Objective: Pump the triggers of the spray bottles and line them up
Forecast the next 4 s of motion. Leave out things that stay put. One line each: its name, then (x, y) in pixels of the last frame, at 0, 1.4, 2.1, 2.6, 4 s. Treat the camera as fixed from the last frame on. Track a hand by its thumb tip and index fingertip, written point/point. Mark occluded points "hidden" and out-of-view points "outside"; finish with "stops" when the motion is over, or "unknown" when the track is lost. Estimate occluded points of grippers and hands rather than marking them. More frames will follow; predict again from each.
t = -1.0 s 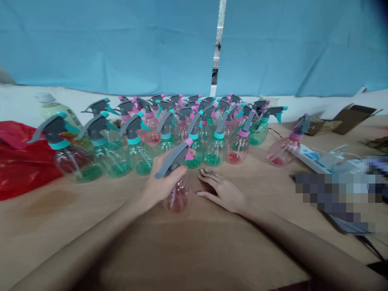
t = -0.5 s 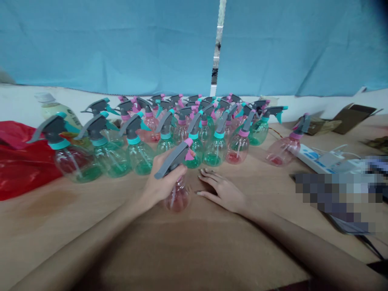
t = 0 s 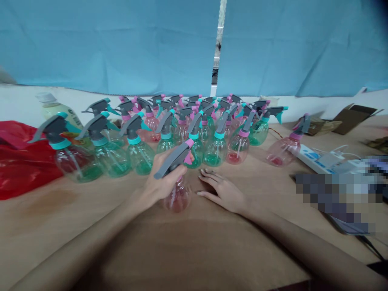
pink spray bottle with grey trigger head: (176, 183) (247, 180) (266, 148) (263, 141) (263, 144)
pink spray bottle with grey trigger head: (287, 147) (287, 147) (287, 147) (287, 147) (283, 160)
left hand: (184, 166)/(191, 163) (278, 170)/(265, 148) (240, 194)/(242, 181) (235, 190)/(239, 182) (266, 188)/(264, 182)
right hand: (201, 196)/(199, 177) (240, 206)/(242, 175) (263, 155)/(272, 141) (263, 146)/(268, 137) (275, 166)/(289, 157)

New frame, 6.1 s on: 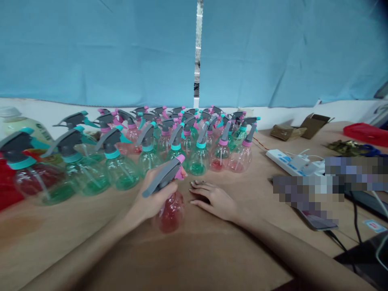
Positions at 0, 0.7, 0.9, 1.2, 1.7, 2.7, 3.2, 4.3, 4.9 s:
left hand: (175, 180)/(182, 176) (178, 180)/(185, 166) (178, 180)/(186, 166) (178, 180)/(186, 167) (176, 182)/(183, 176) (175, 181)/(186, 171) (177, 180)/(183, 175) unknown

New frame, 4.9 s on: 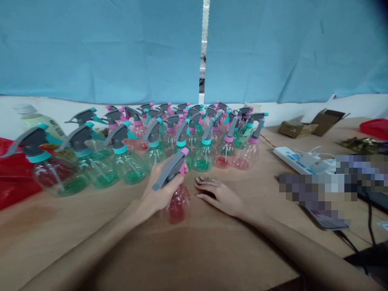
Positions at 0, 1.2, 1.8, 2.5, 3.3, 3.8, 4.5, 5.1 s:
left hand: (182, 175)/(186, 174) (183, 173)/(189, 164) (181, 174)/(185, 172) (180, 174)/(186, 170) (181, 175)/(189, 159) (181, 175)/(190, 158) (179, 174)/(184, 171) (183, 171)/(188, 161)
right hand: (200, 198)/(193, 187) (200, 198)/(193, 187) (200, 198)/(194, 188) (201, 198)/(193, 187) (200, 198)/(194, 188) (200, 198)/(194, 187) (200, 198)/(194, 187) (194, 217)/(191, 185)

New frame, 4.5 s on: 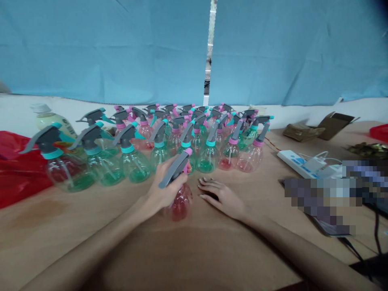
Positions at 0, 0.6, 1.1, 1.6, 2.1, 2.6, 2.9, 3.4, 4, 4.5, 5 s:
pink spray bottle with grey trigger head: (179, 191) (181, 190) (221, 195) (281, 167) (274, 151) (271, 150) (273, 156) stops
green spray bottle with grey trigger head: (65, 165) (65, 165) (65, 165) (65, 165) (65, 165) (65, 165) (65, 165) (65, 165) (65, 165) (58, 174) (99, 194)
left hand: (184, 174)/(189, 172) (188, 171)/(193, 162) (241, 184)/(231, 162) (248, 209)/(253, 187) (238, 196)/(244, 182) (238, 195)/(242, 182) (234, 197)/(241, 186) (176, 200)/(179, 189) (37, 183)/(26, 179) (65, 167)/(51, 163) unknown
right hand: (203, 198)/(197, 188) (197, 217)/(195, 185) (214, 224)/(215, 193) (280, 174)/(281, 159) (273, 157)/(277, 144) (270, 155)/(276, 139) (278, 167)/(287, 148) (186, 197)/(183, 186) (122, 220)/(120, 213) (110, 230)/(108, 222) (100, 252)/(113, 212)

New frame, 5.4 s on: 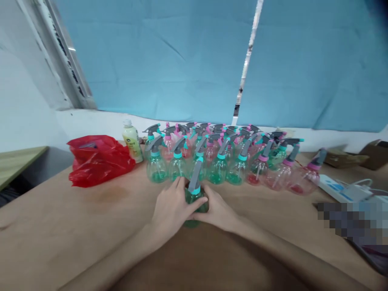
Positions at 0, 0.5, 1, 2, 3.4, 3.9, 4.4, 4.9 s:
green spray bottle with grey trigger head: (195, 200) (218, 196) (216, 193) (216, 191) stops
left hand: (202, 196)/(188, 190) (232, 180)/(229, 167) (221, 180)/(227, 172) (223, 179)/(230, 177) (223, 179)/(229, 166) (224, 179)/(229, 170) (222, 178)/(227, 176) (222, 177)/(227, 173)
right hand: (189, 220)/(193, 183) (209, 217)/(211, 182) (216, 215)/(214, 185) (231, 207)/(227, 193) stops

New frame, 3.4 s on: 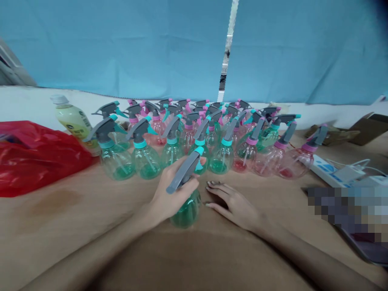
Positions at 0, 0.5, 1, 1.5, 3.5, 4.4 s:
left hand: (194, 179)/(203, 160) (195, 178)/(203, 165) (193, 178)/(200, 174) (193, 177)/(201, 170) unknown

